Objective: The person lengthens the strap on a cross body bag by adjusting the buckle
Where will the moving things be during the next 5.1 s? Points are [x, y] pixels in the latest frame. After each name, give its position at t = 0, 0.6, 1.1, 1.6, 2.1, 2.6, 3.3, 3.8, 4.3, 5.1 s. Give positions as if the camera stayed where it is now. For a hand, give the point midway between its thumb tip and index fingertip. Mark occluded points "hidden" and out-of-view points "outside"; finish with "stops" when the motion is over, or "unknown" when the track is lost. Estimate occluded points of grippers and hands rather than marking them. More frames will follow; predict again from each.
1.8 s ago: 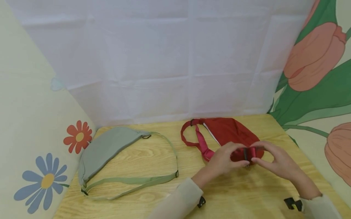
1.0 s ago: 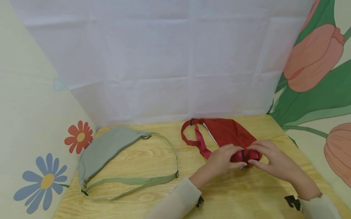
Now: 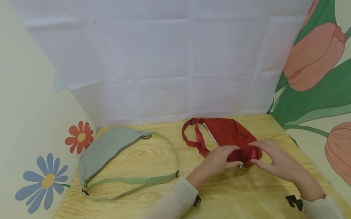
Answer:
left hand: [228, 155] [228, 156] [225, 155] [227, 156] [227, 157] [226, 157] [225, 158] [223, 163] [219, 165] [219, 167]
right hand: [237, 153] [234, 156] [243, 154] [232, 155] [233, 159] [241, 158] [241, 159] [240, 150] [231, 147] [224, 150]

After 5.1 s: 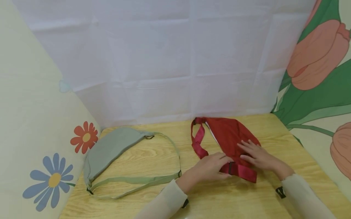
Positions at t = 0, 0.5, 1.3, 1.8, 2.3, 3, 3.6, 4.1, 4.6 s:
red cross body bag: [231, 135] [232, 135] [234, 134] [236, 134] [238, 133] [239, 132] stops
left hand: [220, 166] [219, 166] [212, 167] [211, 167] [206, 167] [205, 166] [205, 164] [204, 164] [201, 161]
right hand: [227, 150] [227, 153] [231, 151] [232, 150] [235, 149] [233, 146] [222, 160] [225, 158] [232, 156]

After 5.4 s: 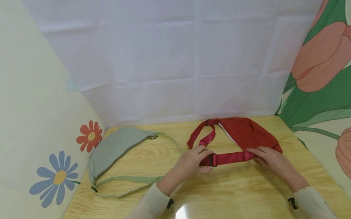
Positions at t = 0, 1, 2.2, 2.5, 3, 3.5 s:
red cross body bag: [246, 134] [246, 134] [246, 134] [246, 134] [249, 133] [255, 131]
left hand: [201, 159] [202, 174] [203, 182] [203, 182] [197, 184] [192, 185]
right hand: [238, 154] [242, 163] [236, 145] [234, 144] [235, 145] [240, 142]

